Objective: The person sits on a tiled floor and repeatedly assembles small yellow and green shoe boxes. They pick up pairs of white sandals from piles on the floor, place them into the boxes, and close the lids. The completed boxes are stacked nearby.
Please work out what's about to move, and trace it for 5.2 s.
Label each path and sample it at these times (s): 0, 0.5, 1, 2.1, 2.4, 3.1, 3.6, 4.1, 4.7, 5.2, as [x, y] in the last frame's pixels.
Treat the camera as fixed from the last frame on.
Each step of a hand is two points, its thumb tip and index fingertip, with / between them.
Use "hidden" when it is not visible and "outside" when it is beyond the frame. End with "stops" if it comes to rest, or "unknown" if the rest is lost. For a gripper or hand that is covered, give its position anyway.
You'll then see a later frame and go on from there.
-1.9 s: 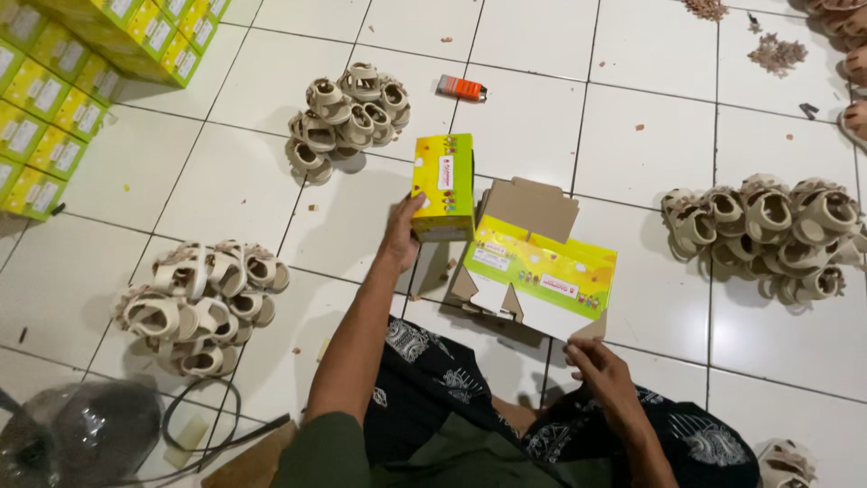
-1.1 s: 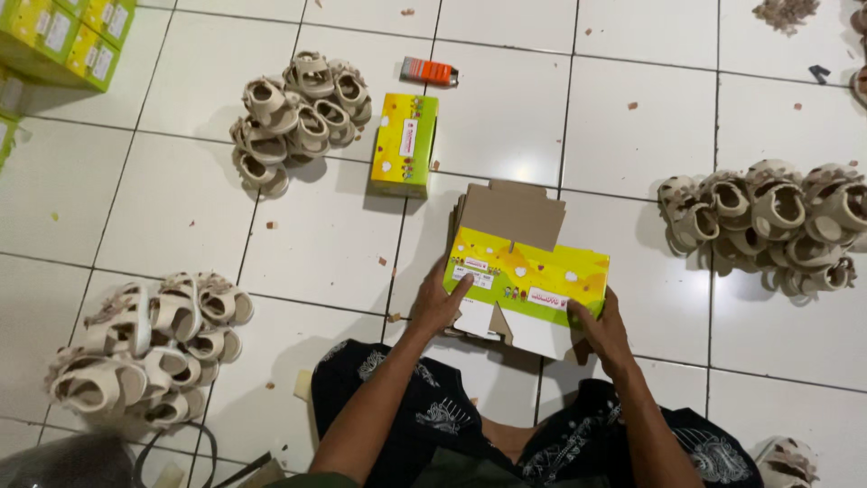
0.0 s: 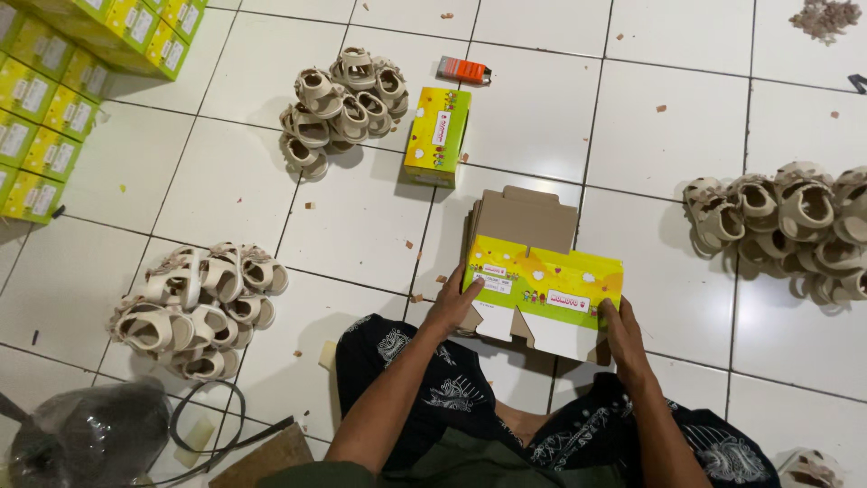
yellow and green shoe box: [436, 136] [440, 125] [452, 119] stops
yellow and green folding shoe box: [539, 281] [534, 295] [534, 295] [529, 278] [529, 275] [529, 266] [540, 266] [552, 253] [578, 255] [552, 250]
left hand: [482, 279]/[465, 260] [457, 168]/[426, 129] [450, 173]/[421, 145] [476, 276]/[459, 254] [460, 267]/[442, 252] [475, 318]/[459, 290] [459, 320]/[454, 290] [475, 323]/[465, 292] [496, 336]/[487, 306] [600, 256]/[539, 154]
right hand: [607, 302]/[607, 297] [615, 314]/[608, 313] [618, 316]/[608, 315] [605, 299]/[595, 297] [619, 302]/[620, 296] [591, 335]/[604, 328] [611, 343]/[623, 328] [593, 335]/[591, 331] [562, 333]/[560, 329] [566, 314]/[575, 302]

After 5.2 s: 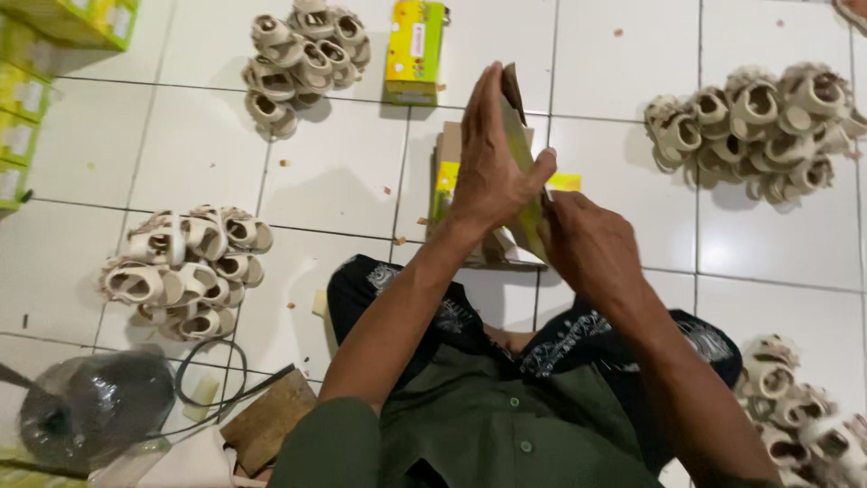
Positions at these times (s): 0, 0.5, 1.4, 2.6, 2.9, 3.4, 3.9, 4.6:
yellow and green folding shoe box: [522, 163] [537, 182] [528, 217] [529, 219] [524, 216] [528, 215] [526, 221] [525, 223]
left hand: [566, 158]/[499, 62] [508, 186]/[465, 132] [490, 221]/[468, 189] [505, 224]/[477, 172] [514, 226]/[482, 182] [512, 207]/[463, 170] [511, 227]/[475, 190] [518, 226]/[464, 180]
right hand: [539, 220]/[548, 210] [579, 152]/[586, 156] [538, 220]/[506, 192] [547, 220]/[572, 180] [528, 227]/[572, 193] [549, 230]/[580, 195] [538, 227]/[571, 199] [569, 210]/[573, 201]

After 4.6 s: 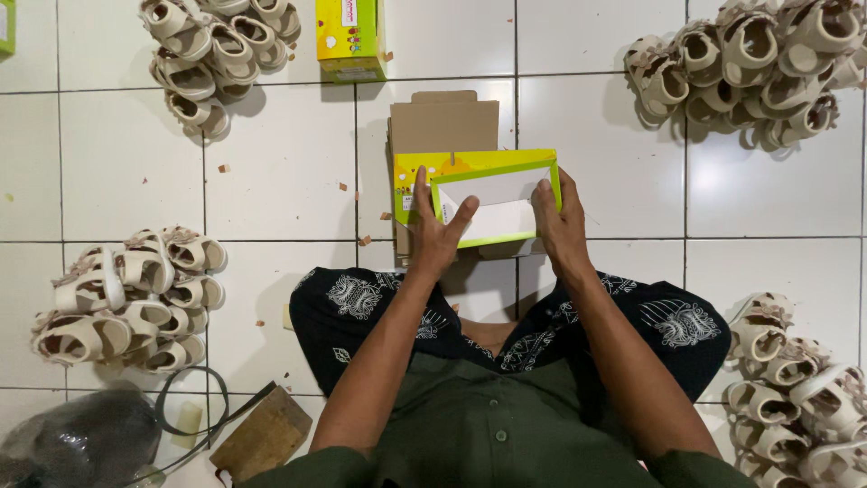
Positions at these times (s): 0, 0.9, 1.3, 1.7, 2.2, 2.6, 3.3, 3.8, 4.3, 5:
yellow and green folding shoe box: [494, 203] [520, 229] [473, 160] [464, 171] stops
white child's sandal: [175, 26] [175, 26] [175, 26] [175, 26] [173, 9] [242, 184] [262, 193] [262, 185] stops
white child's sandal: hidden [226, 42] [226, 42] [226, 42] [243, 28] [317, 177] [325, 179] [310, 156] [317, 162] [350, 154]
white child's sandal: hidden hidden hidden hidden hidden [193, 66] [193, 66] [193, 66] [273, 100] [323, 156]
left hand: [486, 210]/[421, 162] [489, 254]/[477, 207] [379, 200]/[368, 182] [287, 110]/[254, 67] [245, 74]/[248, 70] [312, 227]/[317, 210] [301, 207]/[275, 194] [254, 129]/[224, 105] [287, 144]/[289, 139] [337, 185]/[332, 190]
right hand: [542, 183]/[546, 168] [526, 263]/[508, 242] [499, 213]/[494, 176] [533, 256]/[540, 234] [542, 279]/[542, 267] [445, 279]/[439, 256] [346, 234]/[335, 203] [347, 190]/[327, 164] [349, 145]/[361, 136] [356, 156]/[385, 139]

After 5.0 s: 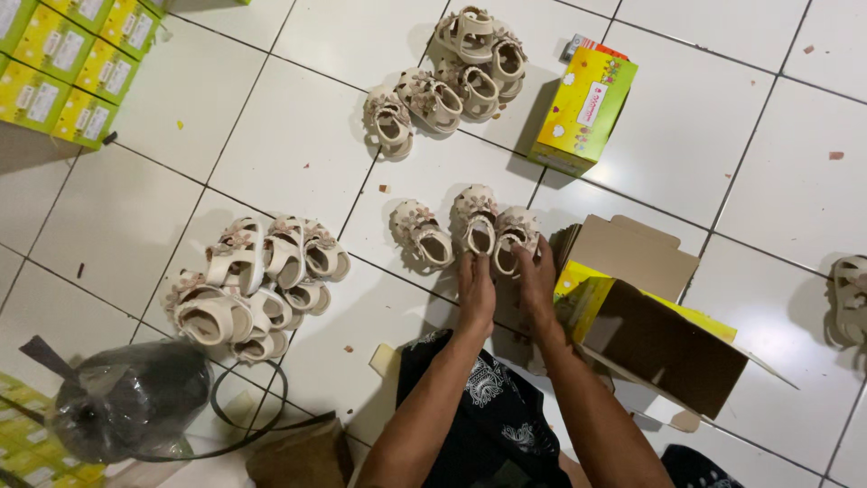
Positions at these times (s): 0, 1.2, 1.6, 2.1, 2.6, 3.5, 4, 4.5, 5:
yellow and green folding shoe box: [660, 346] [660, 346] [660, 346] [660, 346] [660, 346] [660, 346] [660, 346] [630, 293] [633, 295]
white child's sandal: [515, 240] outside outside outside [705, 383] [643, 326] [682, 388] stops
white child's sandal: [475, 220] [588, 454] [617, 419] [613, 428] [582, 388] [594, 399] outside [656, 368] [645, 359]
left hand: [480, 256]/[464, 251] [504, 442]/[539, 381] [579, 389]/[617, 393] [577, 391]/[611, 402] [608, 377]/[573, 345] [609, 391]/[605, 345] outside/[672, 475] [597, 319]/[550, 275] [597, 324]/[549, 285]
right hand: [518, 244]/[542, 231] [659, 459]/[667, 398] [719, 472]/[700, 424] outside/[697, 440] [685, 366]/[708, 334] [654, 324]/[648, 313] outside/[640, 452] [660, 364]/[671, 324] [650, 365]/[644, 316]

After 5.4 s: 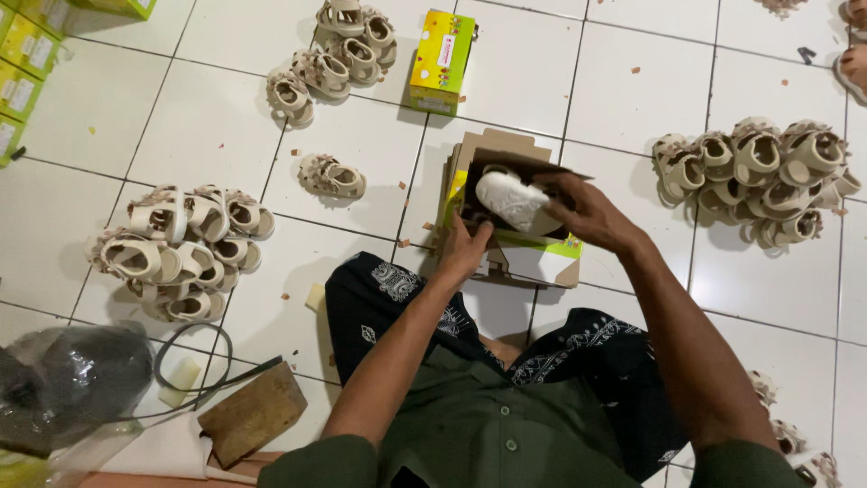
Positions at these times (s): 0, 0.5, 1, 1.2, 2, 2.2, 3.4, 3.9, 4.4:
yellow and green folding shoe box: [515, 203] [517, 200] [517, 202] [518, 202] [535, 219] [529, 238] [523, 246] stops
white child's sandal: [516, 202] [504, 203] [504, 211] [502, 211] [536, 212] [536, 212] [536, 212] [536, 212] hidden
left hand: [490, 220]/[451, 207] [491, 223]/[450, 210] [490, 226]/[450, 212] [489, 228]/[450, 213] [489, 208]/[495, 201] [496, 216]/[499, 206] [487, 237]/[502, 214] [483, 215]/[487, 216] [468, 202]/[484, 205]
right hand: [545, 209]/[540, 183] [518, 237]/[517, 190] [526, 230]/[516, 201] [525, 228]/[511, 211] [585, 247]/[603, 222] [607, 217]/[617, 200] [553, 221]/[549, 212] [562, 222]/[565, 213] [542, 225]/[541, 206]

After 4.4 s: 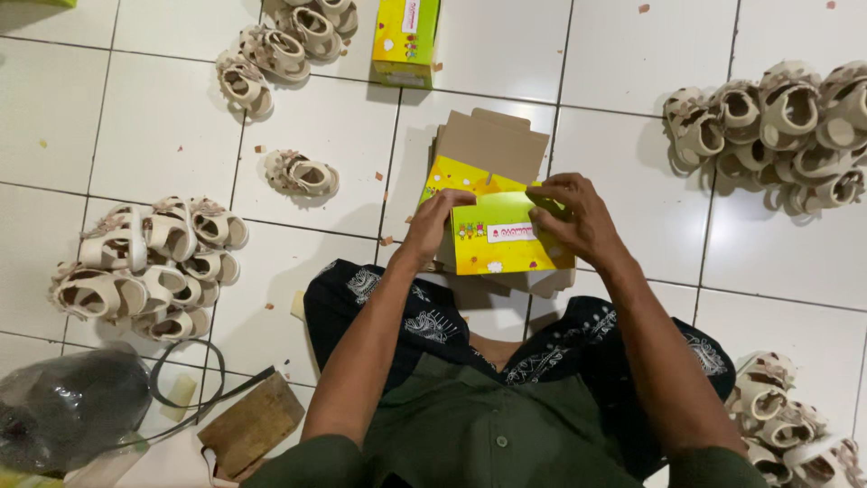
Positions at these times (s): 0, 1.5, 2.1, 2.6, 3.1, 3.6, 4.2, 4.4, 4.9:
yellow and green shoe box: [406, 41] [406, 41] [406, 41] [406, 14] [420, 15] [418, 26] stops
yellow and green folding shoe box: [509, 233] [513, 233] [507, 202] [527, 24] [479, 17] [481, 31] stops
flat yellow and green box blank: [488, 174] [488, 174] [488, 174] [488, 174] [488, 174] [488, 174] [506, 224] [503, 223] [582, 205]
left hand: [450, 191]/[470, 190] [496, 205]/[491, 198] [419, 162]/[425, 165] [391, 68]/[365, 65] [412, 67]/[391, 51] [437, 239]/[410, 215] [433, 224]/[426, 212] [466, 245]/[455, 231] [527, 262]/[527, 255]
right hand: [534, 212]/[532, 190] [533, 206]/[548, 192] [561, 181]/[560, 177] [538, 74]/[570, 49] [493, 65]/[515, 36] [581, 258]/[598, 244] [532, 284]/[566, 236] [549, 275]/[556, 274] [618, 229]/[608, 245]

